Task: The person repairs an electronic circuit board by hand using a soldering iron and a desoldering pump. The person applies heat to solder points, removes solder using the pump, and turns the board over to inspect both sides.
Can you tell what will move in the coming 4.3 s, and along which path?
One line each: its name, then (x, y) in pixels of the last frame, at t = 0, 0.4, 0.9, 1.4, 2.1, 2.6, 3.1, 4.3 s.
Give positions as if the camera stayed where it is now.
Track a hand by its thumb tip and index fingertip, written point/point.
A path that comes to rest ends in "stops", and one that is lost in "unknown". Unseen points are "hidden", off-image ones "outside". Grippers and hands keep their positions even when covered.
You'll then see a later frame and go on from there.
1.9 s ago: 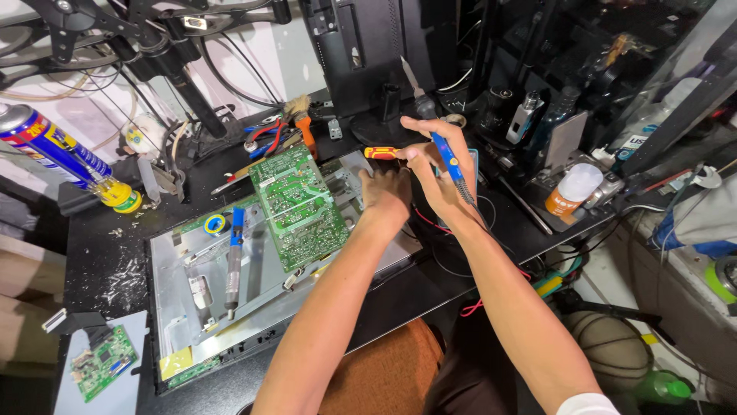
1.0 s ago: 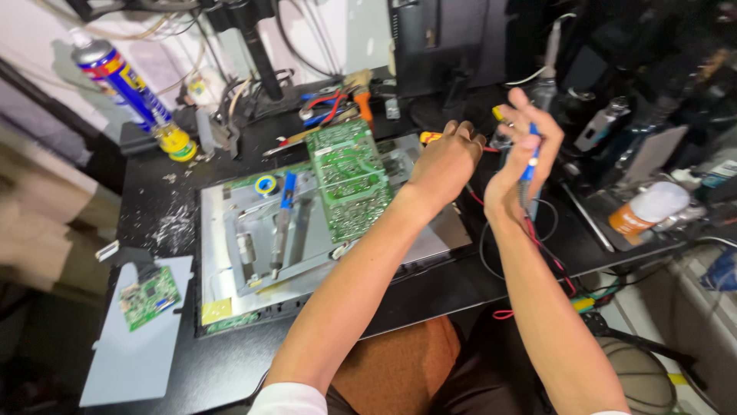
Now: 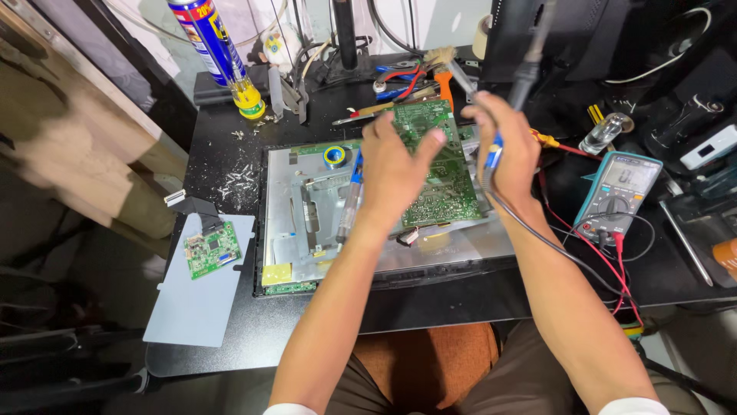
blue-handled soldering iron: (517, 95) (573, 88) (566, 98) (452, 111) (437, 131) (437, 133) (438, 139) (444, 143)
large green and orange circuit board: (435, 164) (429, 164) (421, 126) (343, 123) (328, 116) (337, 118) (339, 122) (344, 119)
metal tweezers: (463, 81) (518, 78) (530, 89) (404, 131) (392, 149) stops
left hand: (435, 129)/(393, 111) (482, 176)/(409, 123) (434, 120)/(380, 98) (303, 120)/(364, 90) (284, 128)/(351, 84) (297, 130)/(354, 87) (300, 138)/(359, 89) (295, 132)/(363, 88)
right hand: (476, 116)/(476, 99) (526, 108)/(528, 83) (524, 115)/(532, 100) (425, 146)/(419, 126) (416, 162)/(409, 148) (415, 165)/(410, 149) (419, 178)/(407, 156) (417, 186)/(410, 161)

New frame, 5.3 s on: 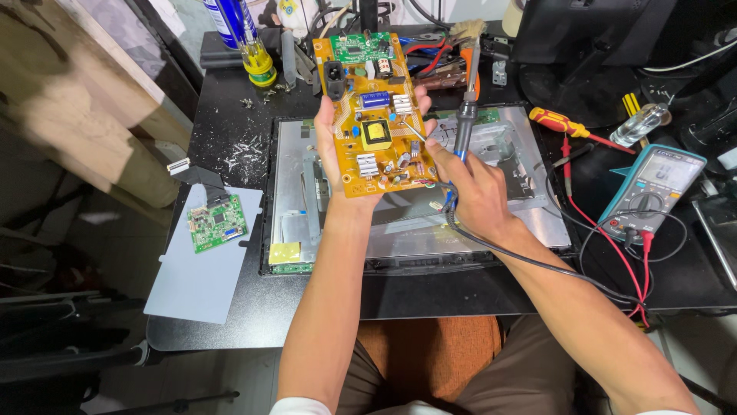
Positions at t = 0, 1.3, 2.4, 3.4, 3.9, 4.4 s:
blue-handled soldering iron: (465, 127) (457, 129) (457, 126) (607, 91) (605, 82) (526, 95)
large green and orange circuit board: (374, 113) (368, 113) (373, 115) (437, 126) (456, 155) (452, 161)
metal tweezers: (418, 135) (414, 141) (412, 137) (549, 81) (559, 73) (478, 100)
blue and silver desoldering pump: hidden hidden hidden hidden (370, 181) (377, 153)
left hand: (322, 97)/(397, 71) (320, 94)/(391, 73) (322, 97)/(399, 74) (456, 98)/(401, 91) (497, 172)/(447, 111) (451, 158)/(424, 128)
right hand: (447, 176)/(431, 142) (434, 166)/(430, 146) (441, 179)/(426, 142) (551, 111)/(565, 95) (564, 103)/(574, 83) (490, 121)/(496, 104)

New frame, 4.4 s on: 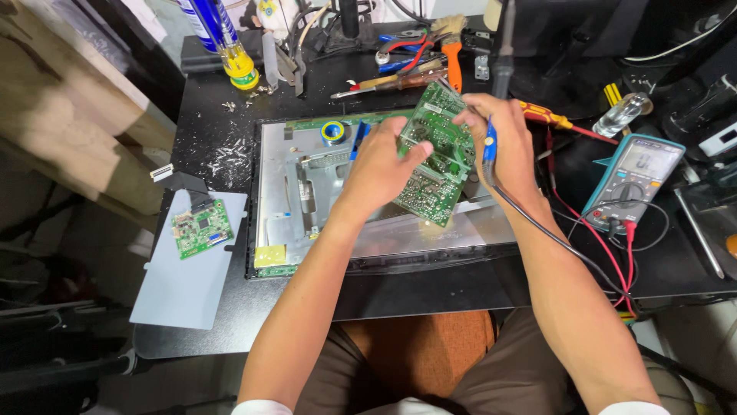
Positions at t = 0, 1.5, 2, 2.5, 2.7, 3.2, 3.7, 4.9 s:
blue-handled soldering iron: (501, 86) (508, 108) (489, 121) (481, 122) (480, 123) (479, 123) (476, 120) (462, 103)
metal tweezers: (454, 93) (377, 142) stops
blue and silver desoldering pump: (357, 150) (325, 148) stops
left hand: (430, 153)/(404, 123) (397, 161)/(388, 158) (386, 149)/(383, 146) stops
right hand: (467, 114)/(472, 96) (537, 88)/(508, 103) (495, 106)/(500, 114) (488, 107)/(495, 114) (485, 107)/(491, 114) (484, 103)/(481, 109) (481, 104)/(480, 111) (461, 89)/(463, 98)

